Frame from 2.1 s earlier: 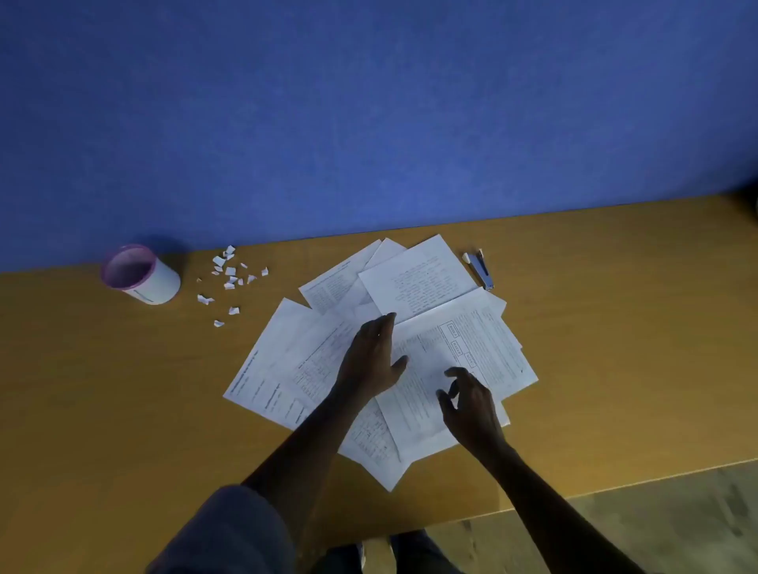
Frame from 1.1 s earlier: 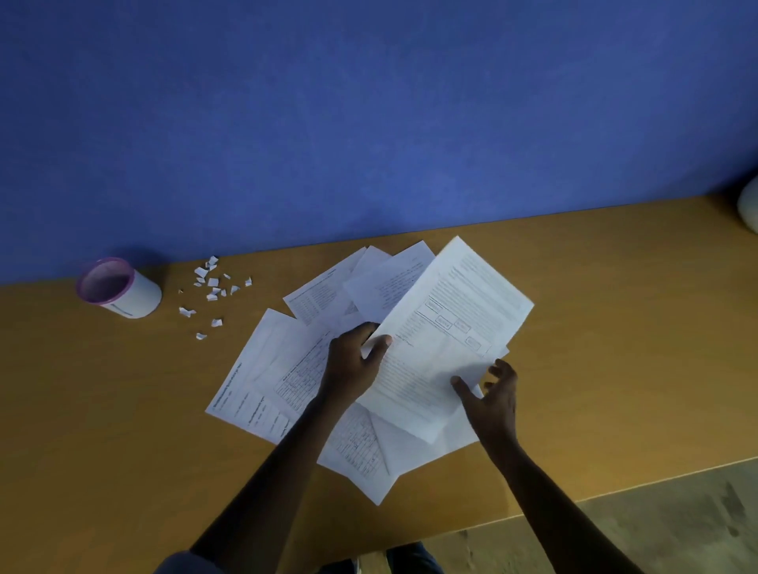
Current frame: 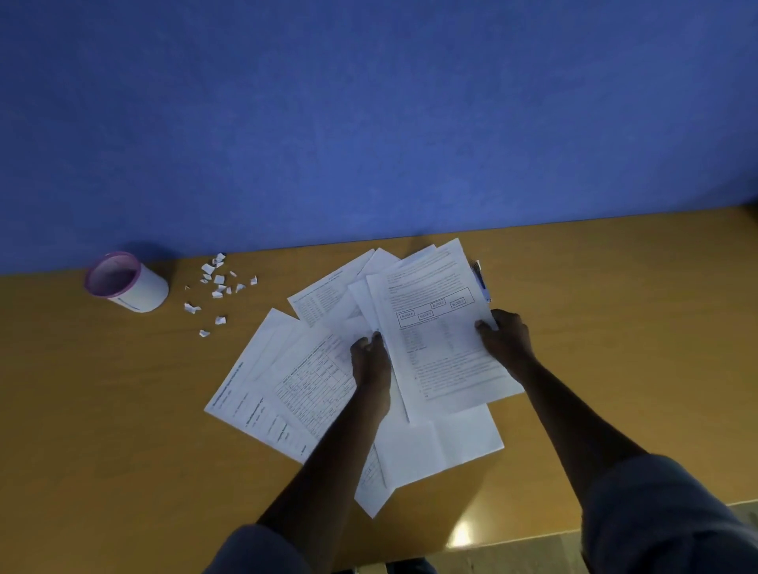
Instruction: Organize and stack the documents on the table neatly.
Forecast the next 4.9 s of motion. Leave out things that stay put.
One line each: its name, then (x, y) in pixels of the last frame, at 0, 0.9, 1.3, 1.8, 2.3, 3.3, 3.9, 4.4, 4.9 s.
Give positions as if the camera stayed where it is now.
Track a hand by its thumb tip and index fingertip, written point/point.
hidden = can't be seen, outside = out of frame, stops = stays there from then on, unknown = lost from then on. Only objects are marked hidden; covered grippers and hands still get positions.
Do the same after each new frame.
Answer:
printed sheet with block diagram (top of paper stack): (441, 330) (431, 352) (439, 348) (443, 372) (433, 377) (400, 392) (368, 377) (361, 372) (366, 363)
white sheet with short handwritten text: (370, 308) (357, 319) (363, 327) (368, 343) (364, 340) hidden hidden hidden hidden
mostly blank white sheet: (436, 440) (436, 440) (428, 463) (359, 357) (357, 349) hidden hidden hidden hidden
white sheet with faint drawing: (381, 263) (381, 263) (381, 263) (381, 263) (381, 263) (381, 263) (436, 342) (430, 339) (417, 303)
left hand: (381, 335)/(372, 335) (389, 351)/(387, 353) (362, 375)/(352, 369) (376, 386)/(354, 379) (390, 389)/(372, 365) (371, 396)/(359, 366) (335, 387)/(323, 358) (327, 380)/(317, 354) (321, 370)/(314, 341)
right hand: (482, 323)/(479, 325) (463, 349)/(473, 331) (473, 362)/(465, 340) (477, 390)/(468, 362) (463, 387)/(465, 366) (434, 391)/(428, 363) (428, 318)/(452, 286) (425, 324)/(442, 305) (435, 327)/(430, 314)

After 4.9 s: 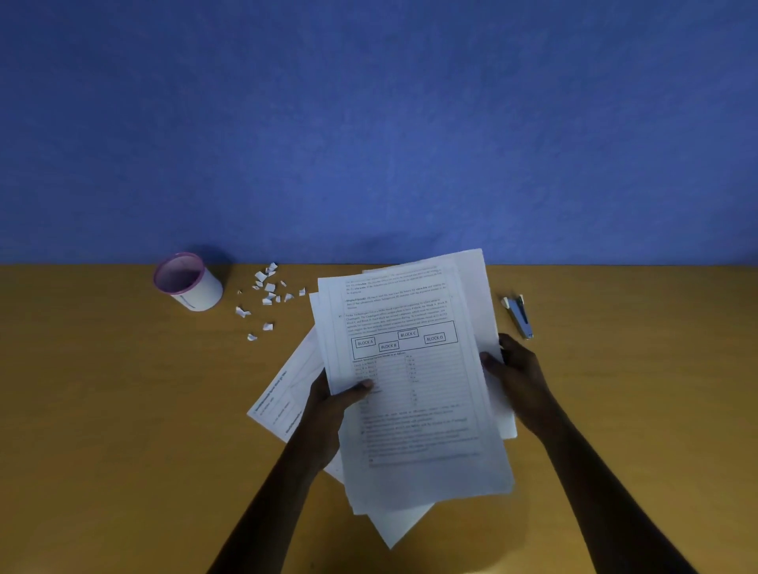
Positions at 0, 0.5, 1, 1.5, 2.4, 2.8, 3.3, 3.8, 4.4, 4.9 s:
printed sheet with block diagram (top of paper stack): (411, 385) (411, 387) (417, 408) (449, 394) (448, 402) (441, 405) (424, 423) (412, 431) (421, 413) (448, 393)
densely handwritten sheet: (397, 524) (397, 524) (397, 524) (355, 418) (358, 418) (356, 399) (351, 389) hidden hidden hidden
printed form sheet with bold headings: (287, 396) (287, 396) (287, 396) (287, 396) (287, 396) (287, 396) (287, 396) (287, 396) (287, 396) (323, 406)
left hand: (371, 387)/(364, 357) (360, 363)/(346, 352) (369, 385)/(355, 364) (346, 421)/(304, 417) (351, 422)/(321, 425) (357, 426)/(342, 431) (355, 407)/(344, 401) (369, 425)/(367, 408) (332, 403)/(356, 417) (341, 420)/(267, 444)
right hand: (482, 357)/(477, 344) (464, 392)/(449, 370) (464, 377)/(443, 377) (482, 400)/(481, 370) (480, 408)/(477, 379) (475, 409)/(471, 380) (458, 424)/(456, 397) (442, 423)/(450, 403) (460, 428)/(453, 391) (484, 411)/(480, 372)

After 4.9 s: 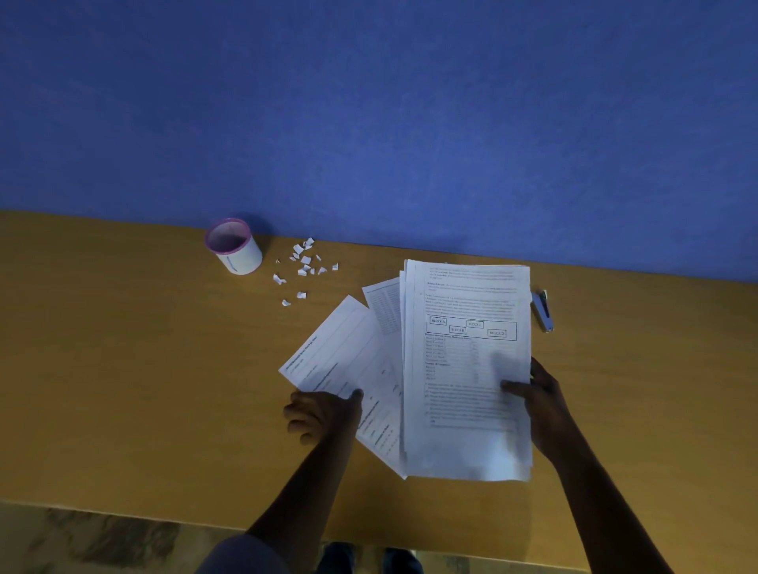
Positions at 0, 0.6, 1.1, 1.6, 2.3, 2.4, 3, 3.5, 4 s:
printed sheet with block diagram (top of paper stack): (468, 369) (455, 379) (422, 349) (406, 339) (426, 360) (426, 363) (410, 353) (419, 344) (430, 342)
printed form sheet with bold headings: (349, 369) (362, 371) (339, 352) (321, 331) hidden hidden hidden hidden hidden
white sheet with printed table: (386, 302) (386, 302) (386, 302) (386, 302) (386, 302) (386, 302) (481, 339) (492, 336) (492, 298)
left hand: (363, 386)/(293, 400) (346, 372)/(340, 369) (331, 331)/(344, 329) (325, 318)/(342, 307) (395, 354)/(389, 326) (396, 355)/(388, 326) (381, 346)/(373, 323) (384, 338)/(380, 313) (395, 333)/(391, 311)
right hand: (501, 388)/(501, 353) (490, 396)/(489, 361) (459, 365)/(454, 336) (445, 351)/(442, 324) (462, 360)/(463, 336) (470, 345)/(463, 334) (468, 353)/(515, 340) (482, 365)/(516, 357) (481, 337)/(466, 325)

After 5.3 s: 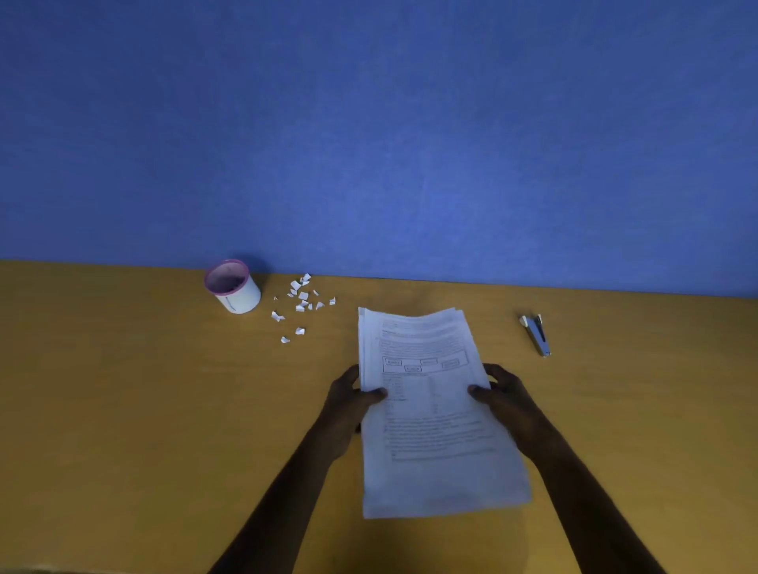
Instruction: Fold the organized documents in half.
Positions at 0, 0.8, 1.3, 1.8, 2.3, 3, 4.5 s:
printed sheet with block diagram (top of paper stack): (434, 408) (422, 362) (427, 373) (429, 372) (427, 360) (424, 351) (433, 346)
left hand: (388, 390)/(384, 361) (370, 364)/(366, 336) (378, 372)/(390, 339) (380, 371)/(392, 347) (378, 368)/(390, 348) (377, 369)/(384, 351) (365, 355)/(366, 343)
right hand: (468, 388)/(467, 369) (475, 375)/(471, 344) (472, 369)/(463, 344) (471, 373)/(464, 345) (467, 368)/(465, 339) (467, 361)/(467, 342) (484, 360)/(493, 345)

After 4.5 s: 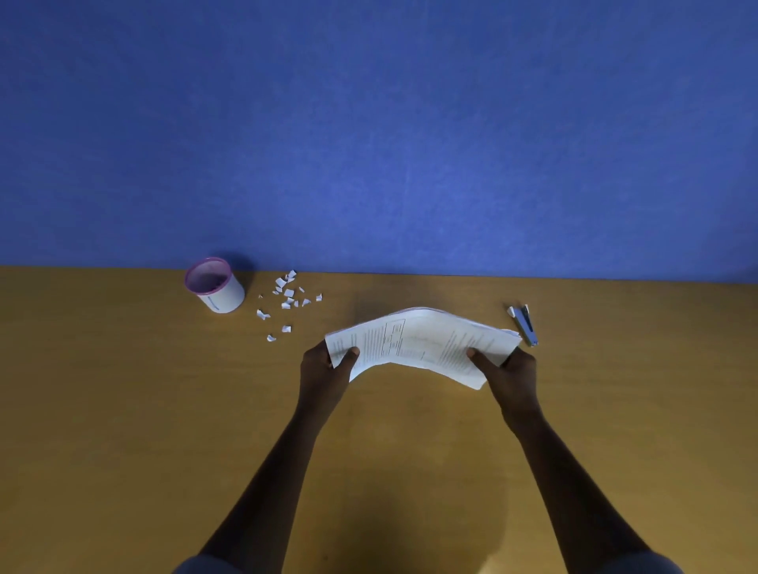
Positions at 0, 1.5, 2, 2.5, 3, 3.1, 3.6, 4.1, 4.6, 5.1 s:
printed sheet with block diagram (top of paper stack): (420, 340) (426, 344) (422, 330) (416, 327) (418, 338) (416, 335) (414, 329) (419, 336) (419, 333) (431, 327)
left hand: (352, 351)/(353, 339) (360, 347)/(361, 337) (343, 335)/(326, 310) (356, 327)/(355, 307) (362, 342)/(364, 318) (364, 348)/(363, 315) (361, 331)/(365, 307) (373, 334)/(378, 312) (373, 335)/(382, 316) (353, 315)/(320, 287)
right hand: (472, 352)/(480, 337) (448, 340)/(459, 286) (447, 319)/(437, 309) (466, 328)/(468, 317) (458, 354)/(458, 340) (458, 355)/(459, 335) (462, 337)/(459, 320) (454, 341)/(452, 316) (454, 341)/(452, 317) (473, 309)/(463, 294)

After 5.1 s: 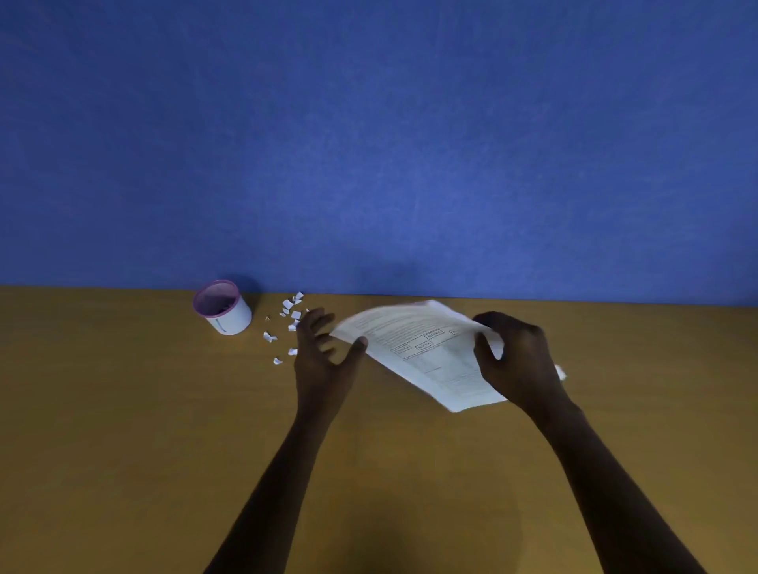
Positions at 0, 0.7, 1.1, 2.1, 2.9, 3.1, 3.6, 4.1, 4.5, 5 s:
printed sheet with block diagram (top of paper stack): (441, 355) (439, 379) (445, 380) (440, 363) (447, 356) (444, 358) (427, 379) (432, 361) (429, 356) (430, 352)
left hand: (363, 341)/(329, 313) (371, 383)/(380, 374) (370, 381)/(379, 372) (363, 374)/(365, 360) (365, 359)/(368, 349) (366, 340)/(369, 330) (397, 328)/(397, 319) (365, 339)/(370, 321) (371, 346)/(373, 331) (368, 340)/(374, 331)
right hand: (484, 337)/(473, 322) (453, 373)/(441, 357) (504, 369)/(495, 360) (517, 373)/(522, 355) (523, 375)/(524, 373) (515, 374)/(529, 359) (456, 341)/(454, 314) (475, 343)/(476, 326) (473, 350)/(479, 327) (473, 349)/(478, 333)

